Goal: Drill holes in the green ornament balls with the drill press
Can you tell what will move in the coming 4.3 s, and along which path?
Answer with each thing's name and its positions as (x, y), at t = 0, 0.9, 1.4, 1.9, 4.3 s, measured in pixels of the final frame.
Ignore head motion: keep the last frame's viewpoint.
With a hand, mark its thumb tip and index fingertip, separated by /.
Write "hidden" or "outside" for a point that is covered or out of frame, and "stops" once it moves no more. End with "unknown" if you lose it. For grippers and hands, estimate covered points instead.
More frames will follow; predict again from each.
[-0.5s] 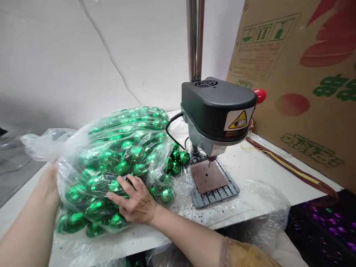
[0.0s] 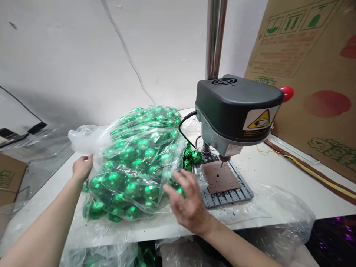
shiny green ornament ball: (197, 157) (197, 157) (197, 157) (202, 162) (221, 171)
left hand: (99, 152)/(89, 160) (108, 159)/(103, 158) (163, 159)/(162, 148) (192, 170)/(200, 164) (226, 177)/(217, 164)
right hand: (173, 197)/(164, 184) (173, 215)/(168, 193) (169, 213)/(162, 192) (252, 177)/(256, 167) unknown

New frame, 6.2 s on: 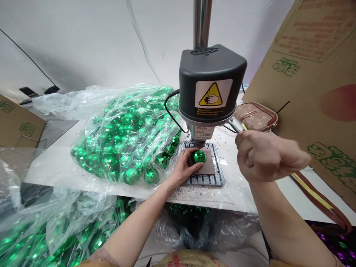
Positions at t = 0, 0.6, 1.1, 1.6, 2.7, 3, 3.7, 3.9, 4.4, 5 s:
drill press lever with red knob: (255, 146) (267, 116) (266, 112) (269, 115) (274, 110) (264, 134) (256, 146) (255, 147) (254, 152) (252, 153)
shiny green ornament ball: (199, 157) (203, 227) hidden hidden hidden hidden hidden hidden hidden hidden
shiny green ornament ball: hidden hidden (170, 146) (185, 151) (199, 157) stops
left hand: (202, 163)/(198, 150) (203, 240)/(210, 233) (172, 153)/(178, 150) (183, 149)/(181, 143) (203, 164)/(197, 150) stops
right hand: (248, 140)/(256, 163) (273, 77)/(266, 126) (268, 79)/(269, 128) (280, 76)/(265, 127) (273, 74)/(268, 125) (269, 113)/(264, 151) (255, 137)/(261, 164) (248, 140)/(259, 164) (246, 141)/(259, 163) (239, 150)/(255, 168)

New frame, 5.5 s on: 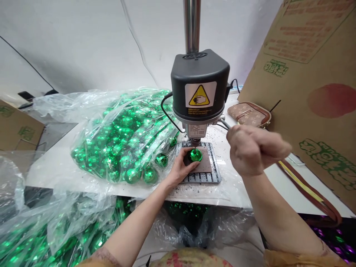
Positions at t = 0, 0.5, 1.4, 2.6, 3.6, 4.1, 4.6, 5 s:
drill press lever with red knob: (245, 141) (248, 92) (247, 93) (247, 92) (260, 87) (253, 84) (248, 82) (251, 118)
shiny green ornament ball: (196, 155) (189, 159) (205, 225) hidden hidden hidden hidden hidden
shiny green ornament ball: hidden hidden hidden (171, 136) (191, 156) (193, 156) stops
left hand: (200, 162)/(193, 149) (194, 165)/(185, 155) (207, 246)/(212, 234) (174, 142)/(178, 138) (193, 160)/(191, 149) (197, 160)/(192, 150) (199, 159)/(194, 148) (199, 159)/(194, 148)
right hand: (233, 132)/(247, 154) (235, 57)/(247, 88) (239, 59)/(246, 92) (241, 54)/(245, 93) (266, 29)/(250, 93) unknown

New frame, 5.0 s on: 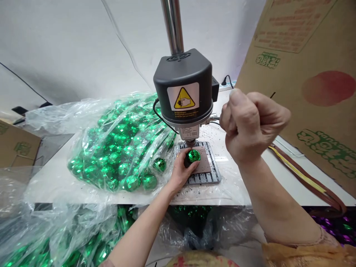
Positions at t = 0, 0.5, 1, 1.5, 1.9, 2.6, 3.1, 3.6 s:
drill press lever with red knob: (239, 117) (237, 133) (235, 140) (234, 145) (235, 110) (236, 112) (239, 112) (243, 111)
shiny green ornament ball: (194, 156) (194, 156) (194, 157) (194, 156) (193, 171) hidden hidden hidden
shiny green ornament ball: hidden hidden hidden hidden hidden (169, 140) (179, 151) (186, 155)
left hand: (197, 160)/(192, 149) (197, 160)/(192, 149) (198, 160)/(192, 149) (198, 161)/(192, 150) (199, 177)/(190, 166) (171, 148)/(177, 143) (175, 147)/(180, 141) (188, 153)/(185, 147)
right hand: (229, 94)/(239, 131) (233, 120)/(242, 147) (226, 134)/(244, 153) (219, 140)/(240, 158) (228, 81)/(240, 120) (230, 85)/(240, 124) (234, 88)/(237, 124) (233, 86)/(241, 125)

